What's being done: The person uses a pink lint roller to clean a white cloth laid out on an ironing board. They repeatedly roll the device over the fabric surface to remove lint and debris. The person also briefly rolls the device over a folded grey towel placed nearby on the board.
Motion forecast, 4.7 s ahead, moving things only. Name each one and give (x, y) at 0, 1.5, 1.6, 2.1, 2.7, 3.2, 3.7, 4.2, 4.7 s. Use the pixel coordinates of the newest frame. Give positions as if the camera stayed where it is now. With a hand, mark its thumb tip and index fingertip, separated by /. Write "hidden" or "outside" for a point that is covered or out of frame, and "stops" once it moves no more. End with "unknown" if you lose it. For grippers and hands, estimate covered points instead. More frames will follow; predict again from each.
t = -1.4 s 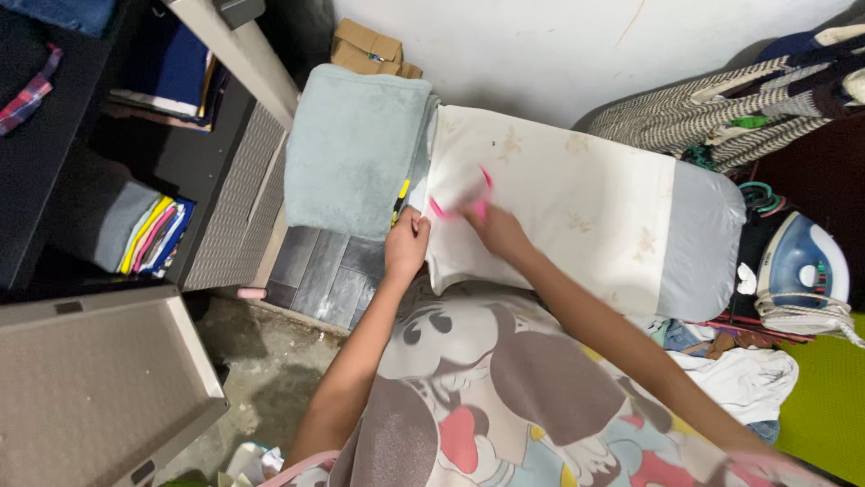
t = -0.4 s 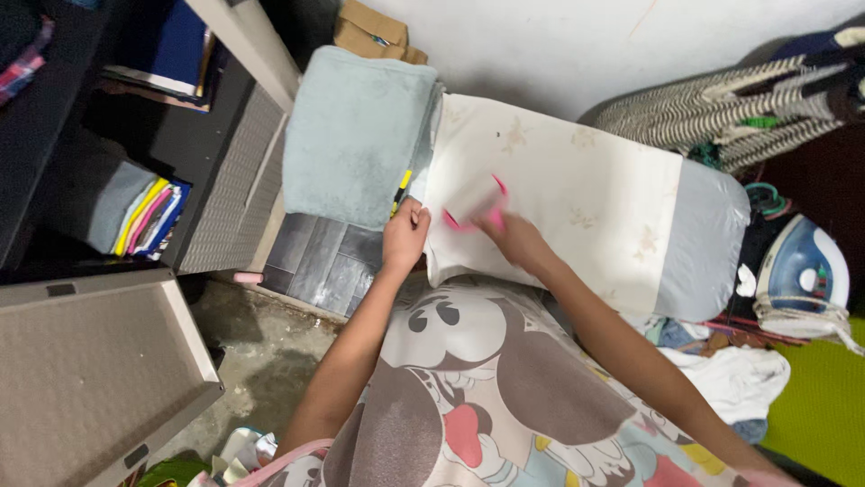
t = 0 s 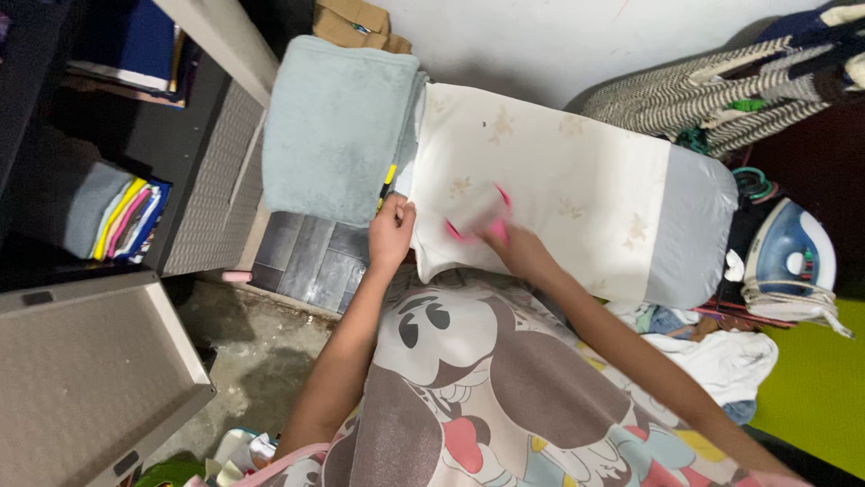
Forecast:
pink lint roller: (482, 219) (632, 206) (632, 206) (642, 274) (623, 361) (625, 341) (533, 251) (483, 149) (489, 184)
white floral cloth: (541, 192) (518, 185) (515, 189) (522, 206) (523, 227) (530, 185) stops
left hand: (411, 205)/(406, 209) (397, 213)/(390, 214) (399, 214)/(388, 208) (392, 247)/(391, 249) (388, 336)/(381, 335) (434, 268)/(419, 254) (420, 187)/(400, 179) (415, 171)/(407, 168) (413, 167)/(409, 170)
right hand: (479, 233)/(500, 239) (616, 228)/(635, 218) (616, 225)/(631, 230) (626, 292)/(641, 298) (616, 381)/(626, 379) (605, 362)/(623, 369) (536, 277)/(549, 277) (481, 169)/(495, 169) (491, 203)/(501, 202)

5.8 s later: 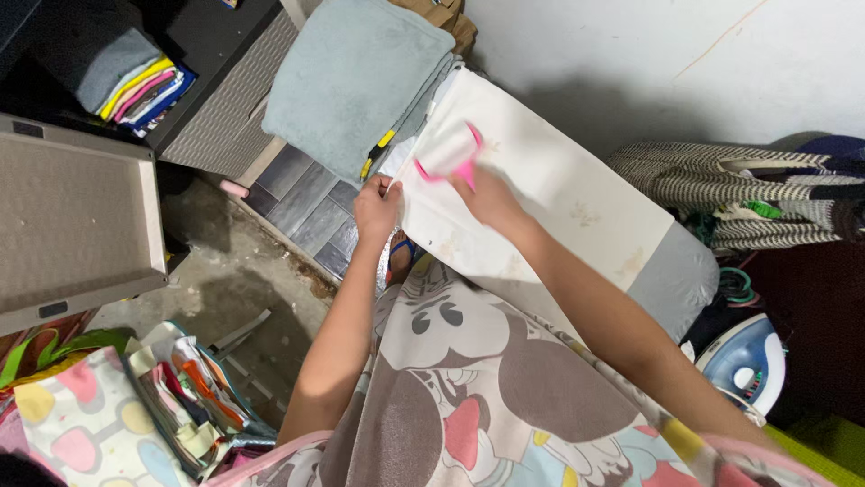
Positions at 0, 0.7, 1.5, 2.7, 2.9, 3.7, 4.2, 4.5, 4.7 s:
pink lint roller: (451, 158) (439, 171) (439, 166) (513, 249) (507, 289) (539, 261) (448, 108) (502, 223) (535, 271)
white floral cloth: (530, 196) (533, 202) (508, 196) stops
left hand: (398, 184)/(390, 187) (393, 191)/(388, 190) (415, 201)/(388, 175) (454, 247)/(459, 160) (453, 248)/(460, 161) (434, 198)/(383, 151) (435, 213)/(390, 176) stops
right hand: (452, 179)/(463, 178) (442, 190)/(458, 188) (439, 190)/(448, 187) (505, 265)/(509, 265) (499, 310)/(506, 314) (538, 287)/(544, 293) (448, 133)/(463, 143) (504, 246)/(506, 235) (536, 296)/(547, 300)

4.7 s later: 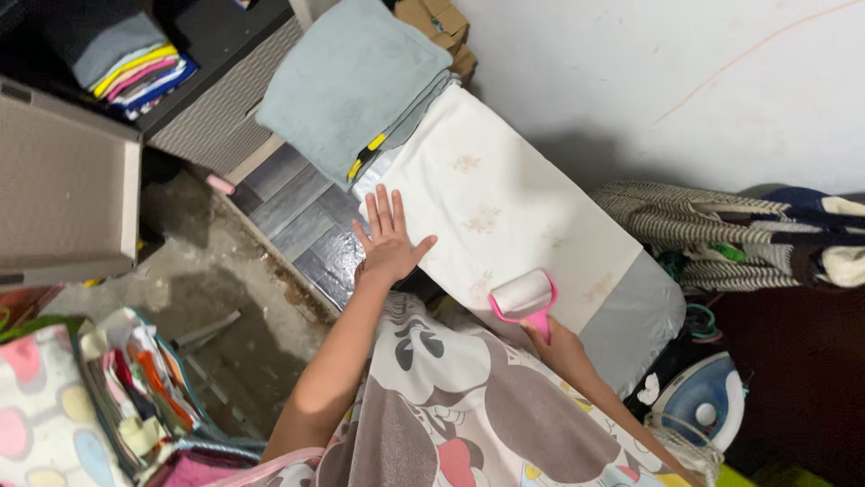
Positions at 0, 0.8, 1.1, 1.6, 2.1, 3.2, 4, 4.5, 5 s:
pink lint roller: (526, 300) (512, 324) (483, 251) (493, 284) (429, 189) (443, 216) (430, 168) (491, 272) (417, 186)
left hand: (436, 239)/(392, 191) (408, 226)/(383, 191) (404, 216)/(380, 195) (390, 220)/(359, 203) (392, 216)/(365, 201) (391, 211)/(369, 192) (389, 211)/(368, 191) (391, 210)/(366, 190) (422, 248)/(376, 194)
right hand: (525, 325)/(535, 329) (508, 343)/(517, 348) (482, 271)/(495, 277) (494, 304)/(504, 304) (428, 206)/(442, 221) (445, 235)/(461, 244) (424, 179)/(439, 208) (490, 291)/(513, 303) (415, 205)/(435, 221)

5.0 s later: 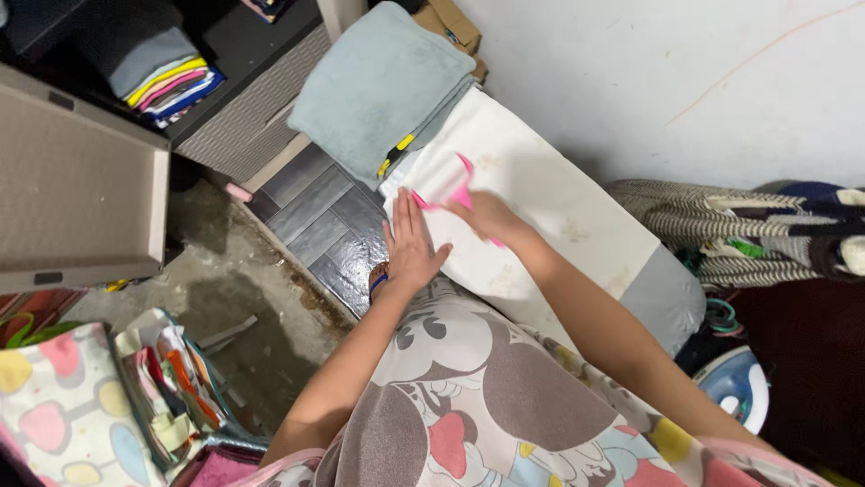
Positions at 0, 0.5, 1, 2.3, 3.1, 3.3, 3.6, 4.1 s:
pink lint roller: (447, 187) (519, 271) (530, 329) (577, 175) (578, 226) (571, 184) (537, 311) (545, 196)
left hand: (450, 248)/(408, 195) (460, 248)/(437, 182) (476, 277)/(491, 202) (535, 286)/(524, 202) (506, 251)/(488, 178) (485, 243)/(474, 173) (457, 222)/(436, 161) (449, 180)/(436, 164)
right hand: (445, 205)/(464, 222) (511, 287)/(520, 294) (517, 337)/(521, 350) (568, 189)/(573, 202) (568, 245)/(568, 245) (559, 201)/(556, 216) (526, 330)/(527, 335) (535, 202)/(540, 220)

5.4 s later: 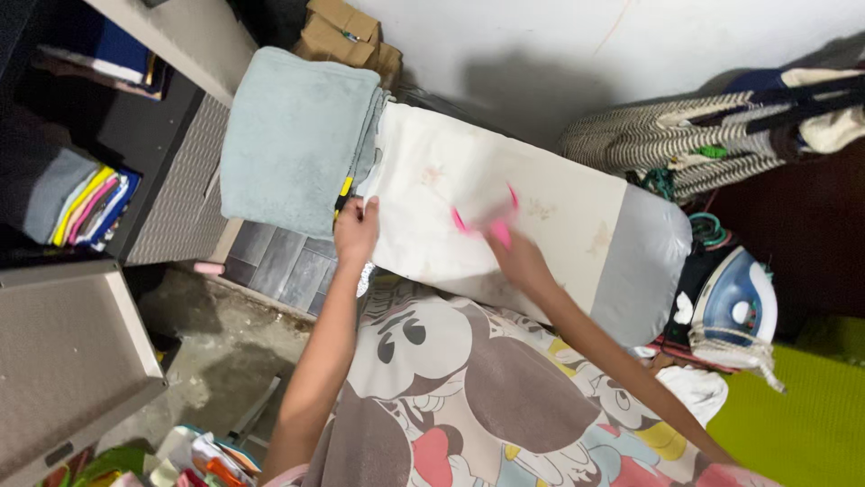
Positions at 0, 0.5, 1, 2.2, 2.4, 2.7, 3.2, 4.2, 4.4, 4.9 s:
pink lint roller: (488, 216) (425, 141) (500, 253) (438, 229) (388, 190) (484, 274) (376, 213) (460, 264) (584, 265) (589, 289)
white floral cloth: (493, 210) (490, 202) (483, 207) (484, 203) (484, 211) (481, 211) (482, 201) (489, 226) (489, 226) (477, 221)
left hand: (376, 200)/(369, 211) (367, 206)/(364, 209) (364, 211)/(360, 213) (347, 244)/(343, 245) (349, 242)/(345, 244) (348, 248)/(344, 250) (346, 241)/(343, 243) (387, 251)/(368, 227) (400, 245)/(358, 205) (375, 221)/(358, 201)
right hand: (488, 235)/(495, 235) (425, 155)/(448, 167) (500, 271)/(521, 285) (438, 245)/(461, 245) (396, 212)/(417, 222) (493, 295)/(512, 299) (386, 233)/(408, 238) (471, 291)/(475, 277) (561, 291)/(575, 288) (570, 316)/(588, 308)

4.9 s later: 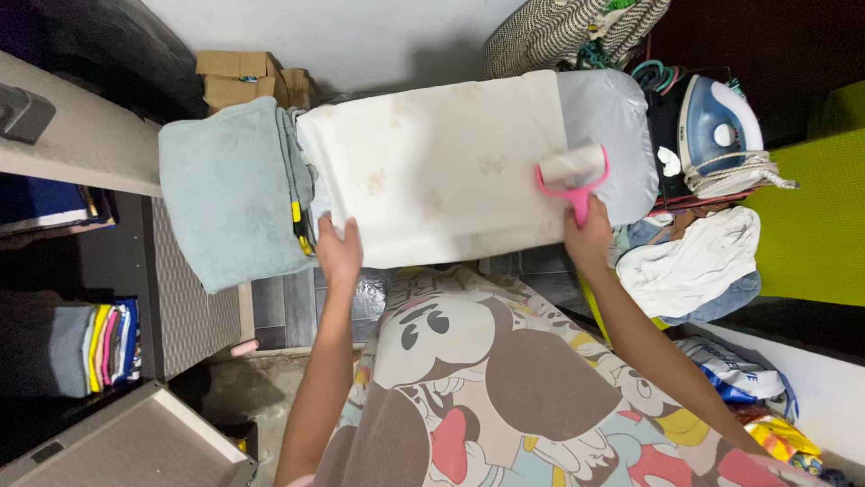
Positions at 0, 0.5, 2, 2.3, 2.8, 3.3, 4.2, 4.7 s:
pink lint roller: (573, 176) (543, 204) (451, 122) (510, 159) (353, 96) (362, 115) (339, 86) (373, 167)
white floral cloth: (439, 169) (457, 140) stops
left hand: (349, 218)/(325, 209) (405, 224)/(361, 186) (440, 174)/(370, 161) (395, 171)/(329, 157) (367, 162)/(333, 137) (350, 172)/(304, 131) (358, 187)/(308, 139) (266, 166)/(205, 147)
right hand: (569, 209)/(582, 193) (550, 225)/(565, 222) (468, 139)/(474, 139) (521, 171)/(547, 182) (364, 110)/(381, 135) (367, 135)/(384, 152) (345, 111)/(359, 134) (378, 185)/(393, 198)

